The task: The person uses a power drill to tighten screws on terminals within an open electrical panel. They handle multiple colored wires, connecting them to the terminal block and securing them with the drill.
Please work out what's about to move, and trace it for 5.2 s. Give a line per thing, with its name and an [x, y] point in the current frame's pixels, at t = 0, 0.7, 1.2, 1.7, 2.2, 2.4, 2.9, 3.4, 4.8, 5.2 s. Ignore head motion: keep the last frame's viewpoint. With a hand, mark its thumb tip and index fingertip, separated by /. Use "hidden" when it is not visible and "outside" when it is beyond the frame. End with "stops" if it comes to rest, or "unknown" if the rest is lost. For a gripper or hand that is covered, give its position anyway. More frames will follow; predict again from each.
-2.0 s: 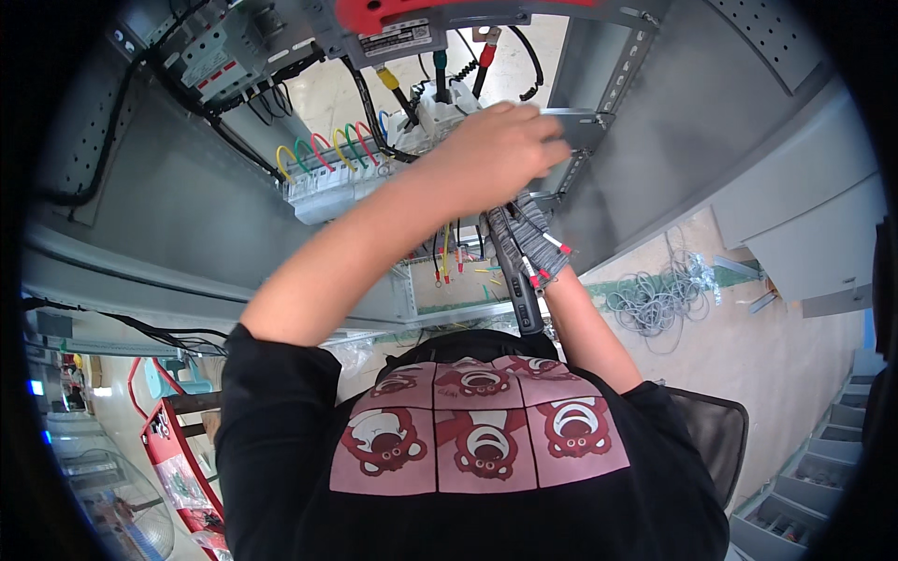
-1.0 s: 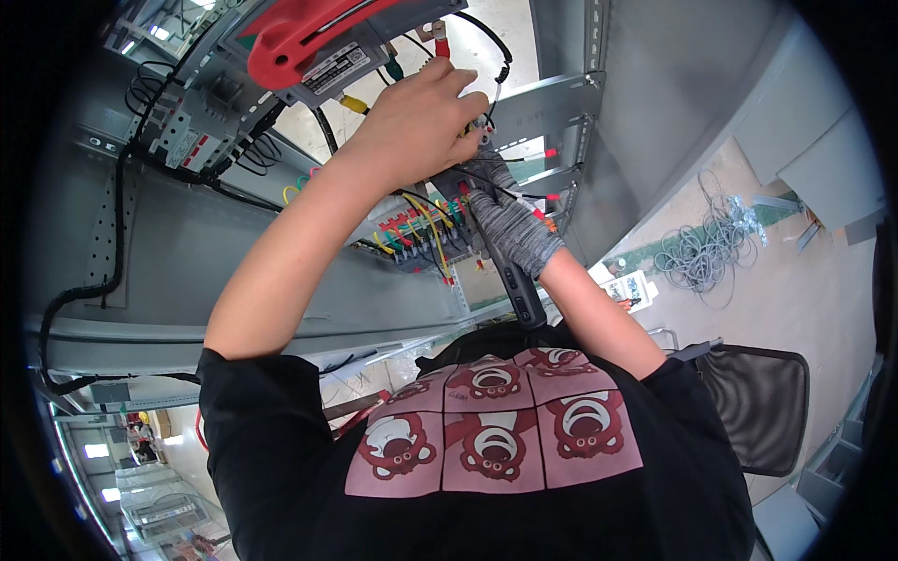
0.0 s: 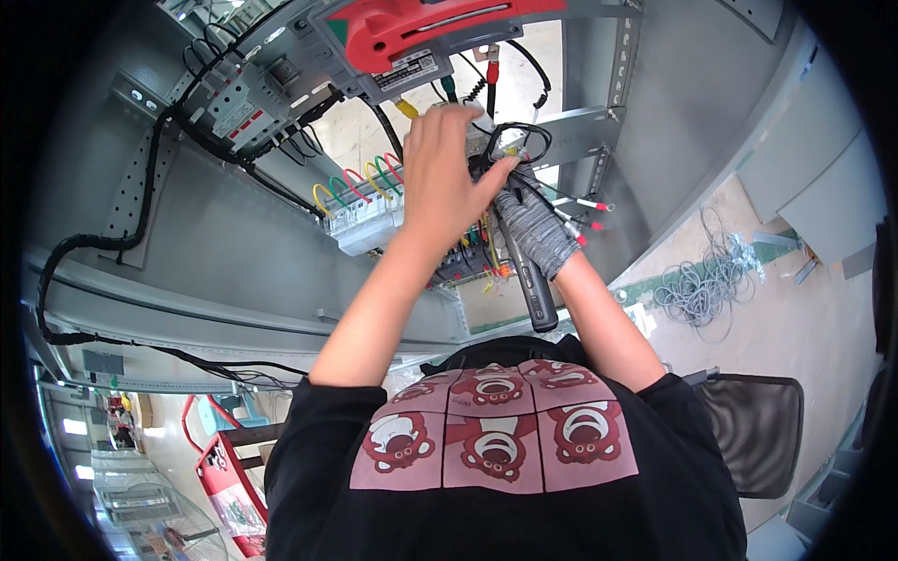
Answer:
gray cordless electric screwdriver: [529, 276] [562, 265] [580, 243] [589, 236] [574, 251] [565, 257] [570, 252] [560, 258] [577, 297] [588, 298]
left hand: [502, 154]/[476, 118] [513, 194]/[481, 158] [506, 197]/[488, 164] [508, 196]/[488, 164] [521, 222]/[487, 163] [539, 220]/[493, 168] [528, 211]/[497, 169] [508, 198]/[495, 166] [512, 198]/[526, 183] [525, 193]/[535, 183]
right hand: [495, 185]/[491, 169] [521, 191]/[511, 186] [530, 185]/[522, 178] [528, 180]/[523, 181] [517, 183]/[511, 185] [517, 187]/[506, 182] [523, 184]/[512, 181] [519, 188]/[511, 175] [542, 235]/[531, 203] [551, 230]/[542, 204]

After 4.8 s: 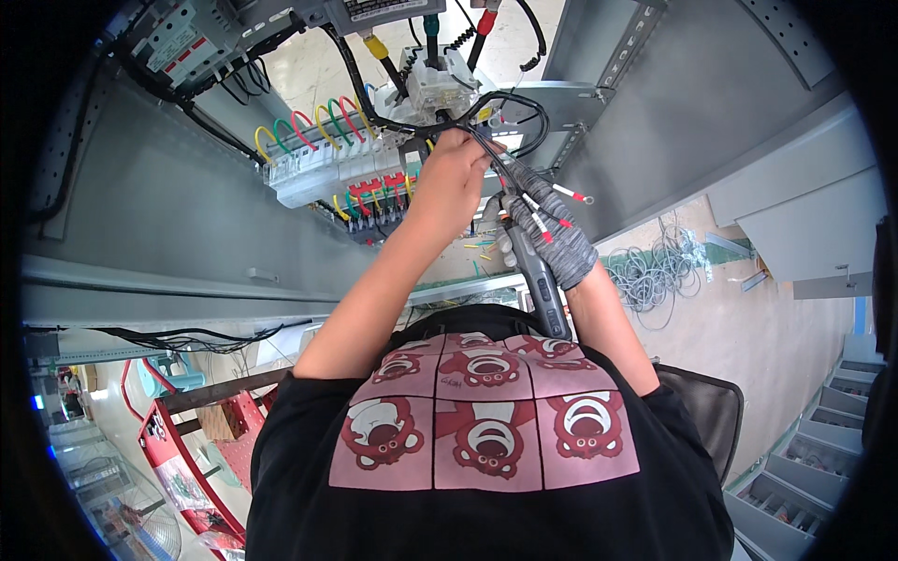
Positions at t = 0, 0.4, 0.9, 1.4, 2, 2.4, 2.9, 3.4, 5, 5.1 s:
gray cordless electric screwdriver: [535, 276] [547, 280] [556, 283] [536, 281] [527, 265] [508, 231] [509, 217] [514, 229] [483, 226] [482, 227]
black wires with red ring terminals: [505, 165] [514, 159] [515, 156] [515, 161] [499, 163] [502, 151] [501, 144] [492, 148] [485, 148] [483, 149]
left hand: [479, 161]/[497, 146] [495, 158]/[507, 148] [501, 154]/[506, 148] [499, 162]/[508, 150] [485, 172]/[495, 154] [471, 155]/[485, 130] [476, 163]/[484, 129] [476, 170]/[483, 137] [434, 140]/[434, 134] [433, 141]/[434, 135]
right hand: [506, 205]/[499, 169] [518, 202]/[510, 172] [521, 206]/[509, 205] [512, 200]/[507, 172] [535, 277]/[521, 268] [508, 247]/[503, 234] [509, 246]/[509, 232] [515, 251]/[513, 233] [487, 246]/[480, 228] [485, 246]/[478, 228]

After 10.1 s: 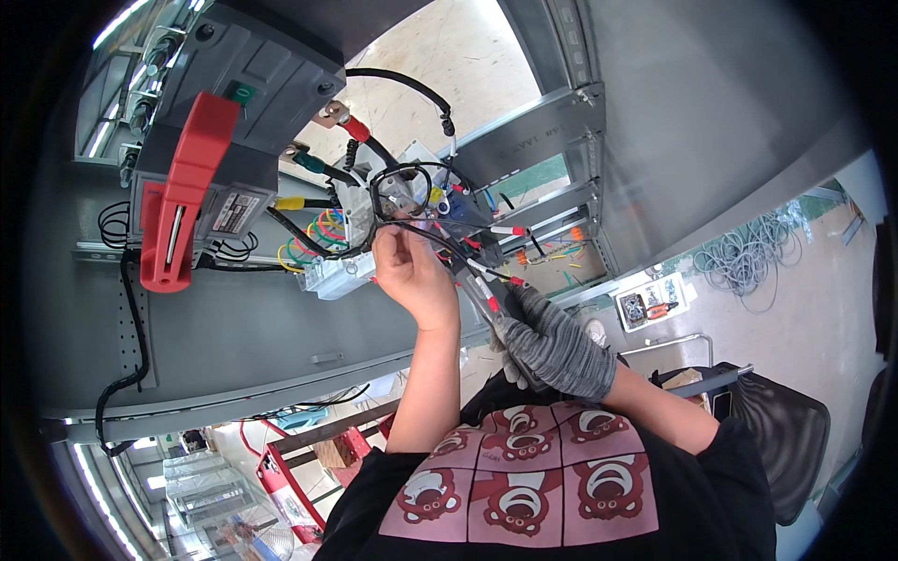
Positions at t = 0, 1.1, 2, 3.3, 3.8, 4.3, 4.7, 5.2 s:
gray cordless electric screwdriver: [487, 304] [475, 319] [484, 315] [493, 309] [538, 291] [615, 349] [569, 411] [553, 401]
black wires with red ring terminals: [438, 238] [431, 237] [434, 242] [483, 263] stops
left hand: [412, 229]/[411, 228] [411, 236]/[405, 230] [411, 237]/[411, 237] [410, 250]/[407, 236] [422, 271]/[418, 252] [444, 273]/[438, 258] [504, 333]/[507, 328] [510, 311]/[510, 309]
right hand: [500, 322]/[491, 311] [478, 337]/[471, 316] [485, 342]/[478, 326] [485, 306]/[479, 302] [532, 305]/[532, 293] [613, 361]/[611, 345] [554, 412]/[563, 402] [543, 400]/[547, 399]

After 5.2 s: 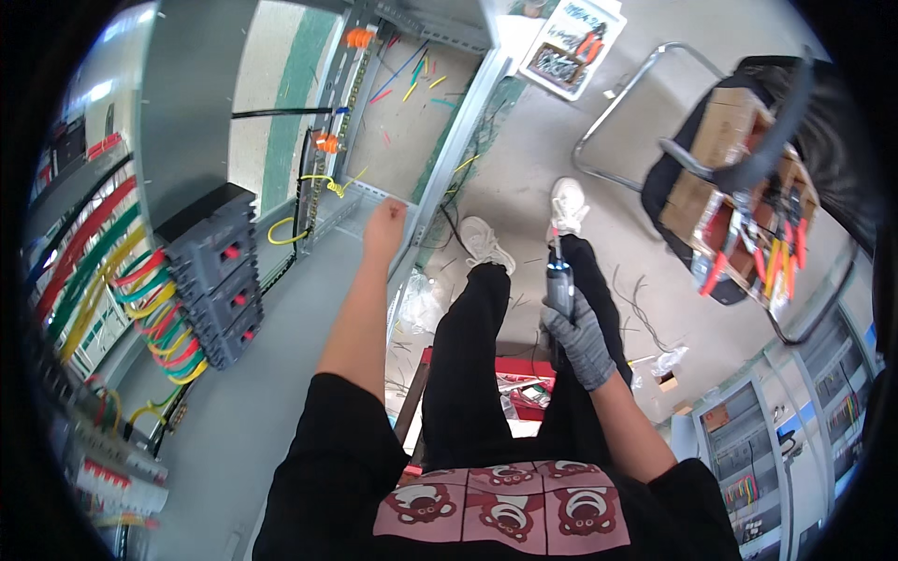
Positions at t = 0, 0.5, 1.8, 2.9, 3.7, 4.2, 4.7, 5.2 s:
gray cordless electric screwdriver: [560, 297] [537, 276] [568, 367] hidden hidden hidden hidden hidden
left hand: [404, 210]/[404, 207] [425, 175]/[423, 172] [411, 187]/[445, 166] unknown
right hand: [541, 311]/[548, 299] [529, 281]/[530, 279] [559, 414]/[579, 314] unknown

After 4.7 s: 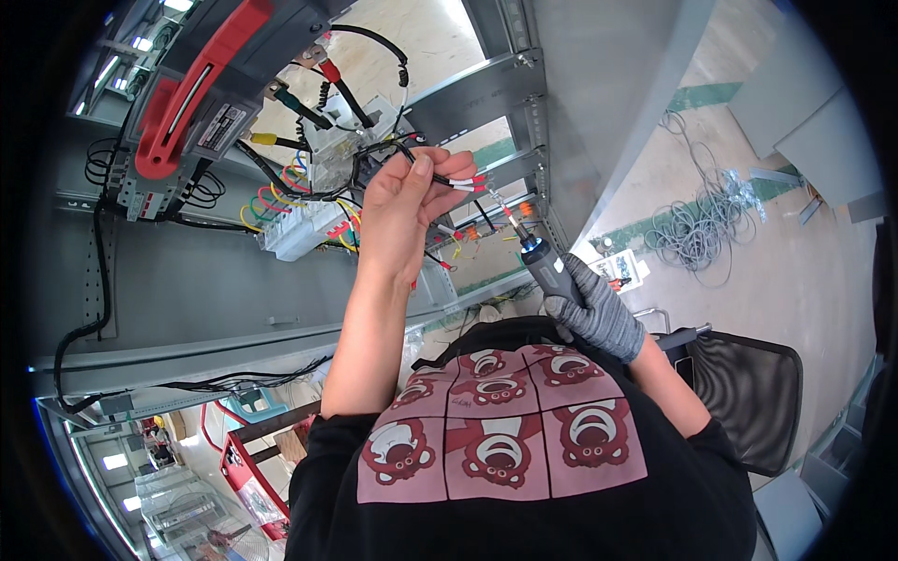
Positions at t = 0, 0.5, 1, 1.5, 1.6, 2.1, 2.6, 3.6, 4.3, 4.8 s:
gray cordless electric screwdriver: [553, 278] [553, 284] [546, 281] [542, 293] [538, 293] [525, 293] [562, 291] [561, 289] [547, 285] [544, 283]
black wires with red ring terminals: [432, 174] [434, 184] [431, 184] [424, 192] [425, 191] [428, 194] [435, 201] [453, 183] [461, 170] [457, 166]
small silver screw: [495, 196] [494, 201] [484, 211] hidden hidden hidden hidden [545, 180] [525, 164] [522, 161]
left hand: [423, 156]/[444, 155] [429, 169]/[448, 167] [442, 181]/[457, 180] [434, 187]/[452, 189] [434, 186]/[451, 188] [437, 193]/[456, 195] [438, 223]/[458, 190] [480, 221]/[484, 212] [491, 204]/[489, 206] [491, 198]/[488, 204]
right hand: [549, 303]/[546, 265] [551, 300]/[548, 268] [544, 298]/[545, 256] [519, 247]/[486, 234] [506, 235]/[474, 218] [496, 229]/[477, 244] [537, 236]/[521, 227] [541, 234]/[513, 213] [505, 231]/[506, 225] [501, 221]/[501, 229]

